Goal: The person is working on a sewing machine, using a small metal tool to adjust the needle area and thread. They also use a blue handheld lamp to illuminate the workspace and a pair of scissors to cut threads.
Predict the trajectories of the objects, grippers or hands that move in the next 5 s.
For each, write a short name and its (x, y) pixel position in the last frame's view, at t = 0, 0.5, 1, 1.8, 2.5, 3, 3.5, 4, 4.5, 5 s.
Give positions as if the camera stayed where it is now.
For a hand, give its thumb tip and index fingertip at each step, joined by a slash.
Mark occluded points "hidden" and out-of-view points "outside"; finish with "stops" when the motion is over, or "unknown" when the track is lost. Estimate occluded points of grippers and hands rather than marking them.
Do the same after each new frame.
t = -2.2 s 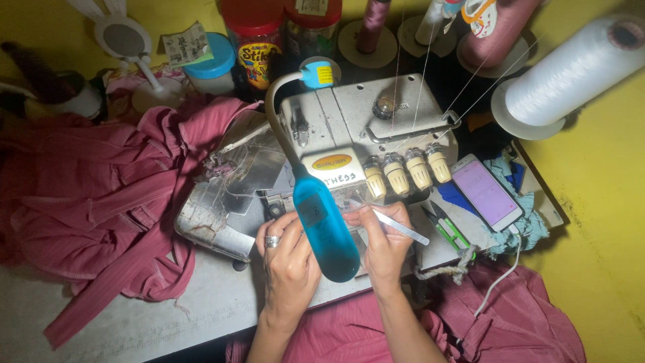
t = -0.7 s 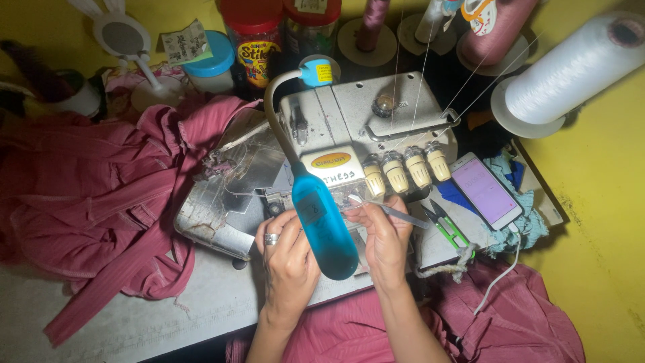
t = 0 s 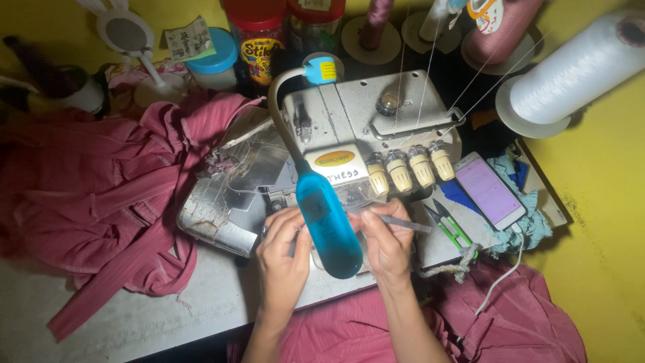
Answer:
metal tweezers: (397, 221) (387, 226) (389, 228) (394, 232) (392, 231) (392, 234) (392, 233) (392, 232) (396, 223) (404, 234)
left hand: (306, 225)/(313, 217) (314, 224)/(314, 227) (313, 221)/(311, 223) (313, 221)/(320, 214) (310, 221)/(320, 217) (311, 220)/(319, 221) (311, 220)/(319, 222) (311, 221)/(318, 224) (308, 221)/(319, 224) (327, 229)/(325, 223)
right hand: (366, 213)/(374, 212) (363, 227)/(369, 223) (362, 229)/(369, 225) (364, 208)/(371, 216) (364, 208)/(369, 212) (364, 210)/(369, 216) (363, 209)/(369, 213) (363, 208)/(369, 211) (365, 201)/(372, 207) (380, 220)/(388, 222)

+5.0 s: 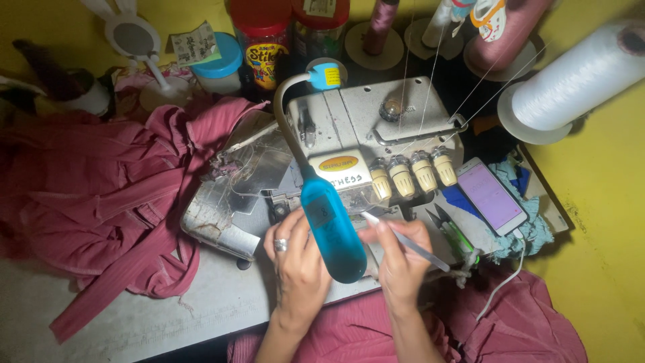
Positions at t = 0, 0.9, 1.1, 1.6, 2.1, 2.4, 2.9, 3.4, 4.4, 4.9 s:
metal tweezers: (405, 241) (481, 190) (469, 182) (469, 188) (474, 183) (447, 190) hidden hidden hidden hidden
strand of white thread: hidden (340, 237) (336, 239) hidden hidden hidden hidden hidden (363, 251) hidden
left hand: (328, 236)/(325, 230) (350, 261)/(349, 252) (345, 261)/(347, 253) (335, 257)/(329, 275) (334, 257)/(326, 276) (347, 262)/(347, 254) (351, 265)/(346, 274) (350, 268)/(347, 259) (288, 215)/(312, 200) (291, 214)/(291, 224)
right hand: (381, 226)/(388, 229) (456, 198)/(465, 192) (440, 193)/(446, 191) (443, 196)/(451, 187) (445, 191)/(452, 199) (430, 197)/(450, 215) (423, 208)/(437, 210) (345, 259)/(344, 253) (379, 264)/(377, 254) (459, 211)/(458, 201)

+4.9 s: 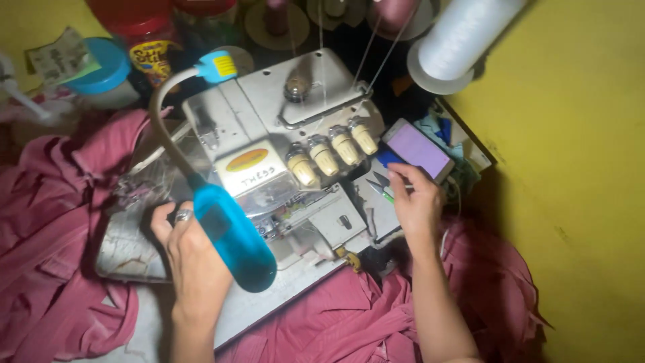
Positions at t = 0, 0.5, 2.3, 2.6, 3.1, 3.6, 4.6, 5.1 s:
metal tweezers: hidden hidden hidden hidden hidden hidden (371, 340) (434, 261)
green-handled thread snips: (386, 191) hidden hidden hidden (436, 251) (409, 165) (391, 167) (391, 167)
left hand: (220, 224)/(223, 235) (222, 228)/(223, 234) (222, 213)/(252, 188) (225, 221)/(250, 193) (226, 214)/(251, 190) (221, 217)/(258, 189) (212, 261)/(222, 246) (220, 228)/(228, 223)
right hand: (392, 175)/(389, 166) (356, 171)/(363, 170) (370, 266)/(388, 242) (361, 270)/(366, 255) (444, 259)/(457, 241) (440, 193)/(420, 163) (364, 351)/(348, 359) (409, 262)/(409, 256)

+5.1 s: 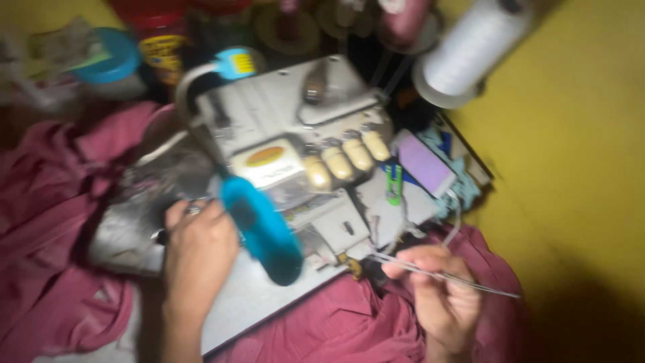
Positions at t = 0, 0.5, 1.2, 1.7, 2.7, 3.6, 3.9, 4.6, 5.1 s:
metal tweezers: (443, 276) (366, 233) hidden hidden (349, 204) (370, 310) (426, 193) hidden hidden
green-handled thread snips: (393, 182) (393, 182) (393, 182) (393, 182) (393, 182) (393, 182) (393, 182) (376, 256) (336, 261)
left hand: (223, 232)/(232, 226) (211, 224)/(242, 186) (217, 221)/(244, 186) (220, 221)/(245, 188) (259, 198)/(253, 195) (287, 287)/(293, 279) (275, 269)/(270, 281) (265, 244)/(262, 260) (276, 244)/(270, 261)
right hand: (418, 276)/(419, 270) (342, 216)/(339, 200) (308, 211)/(301, 196) (280, 209)/(281, 204) (319, 199)/(324, 196) (324, 322)/(321, 322) (418, 190)/(410, 196) (374, 248)/(372, 258) (315, 271)/(314, 242)

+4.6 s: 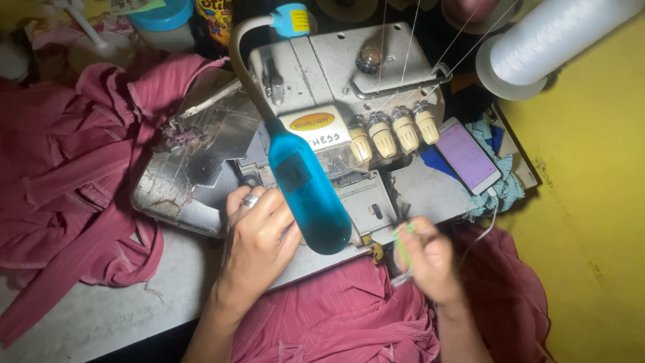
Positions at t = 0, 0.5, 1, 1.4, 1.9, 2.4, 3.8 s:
metal tweezers: hidden hidden hidden (510, 244) (379, 248) (373, 249) (374, 245)
green-handled thread snips: (403, 245) (364, 242) (427, 190) (420, 195) stops
strand of white thread: hidden hidden (310, 230) (299, 213) (310, 200) (311, 199) (285, 175)
left hand: (296, 213)/(291, 228) (308, 215)/(299, 230) (304, 220)/(304, 230) (297, 222)/(300, 226) (315, 212)/(319, 208) (313, 209)/(321, 201) (298, 203)/(275, 170)
right hand: (403, 236)/(399, 246) (342, 248)/(345, 219) (440, 184)/(436, 182) (539, 251)/(491, 206) (357, 242)/(365, 233) (350, 237)/(367, 234) (346, 220)/(359, 234)

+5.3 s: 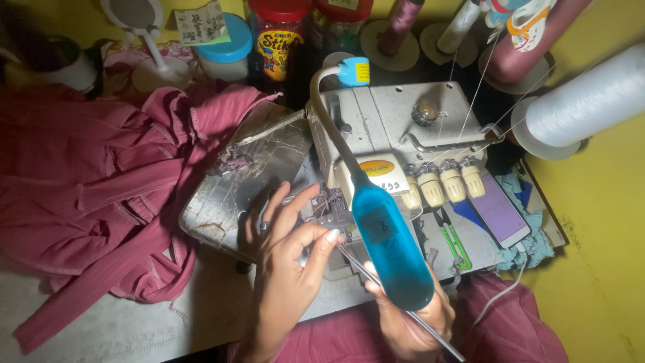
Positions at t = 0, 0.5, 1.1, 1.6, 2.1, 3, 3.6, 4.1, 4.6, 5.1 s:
metal tweezers: (401, 302) (444, 300) hidden hidden hidden hidden hidden hidden (427, 291) (490, 280)
strand of white thread: (329, 210) (328, 204) (336, 205) (336, 205) (336, 205) (337, 205) (337, 203) (339, 203) (316, 190) (284, 195)
left hand: (336, 235)/(335, 247) (307, 209)/(315, 198) (326, 196)/(324, 198) (326, 195)/(323, 199) (328, 193)/(325, 199) (328, 194)/(324, 200) (332, 195)/(329, 198) (334, 194)/(328, 198) (286, 186)/(293, 187) (239, 202)/(242, 195)
right hand: (368, 281)/(389, 274) (408, 288)/(422, 287) (351, 230)/(356, 222) (356, 229)/(350, 225) (355, 228)/(351, 226) (355, 232)/(347, 229) (355, 228)/(348, 226) (358, 232)/(350, 228) (377, 244)/(396, 256) (480, 270)/(479, 267)

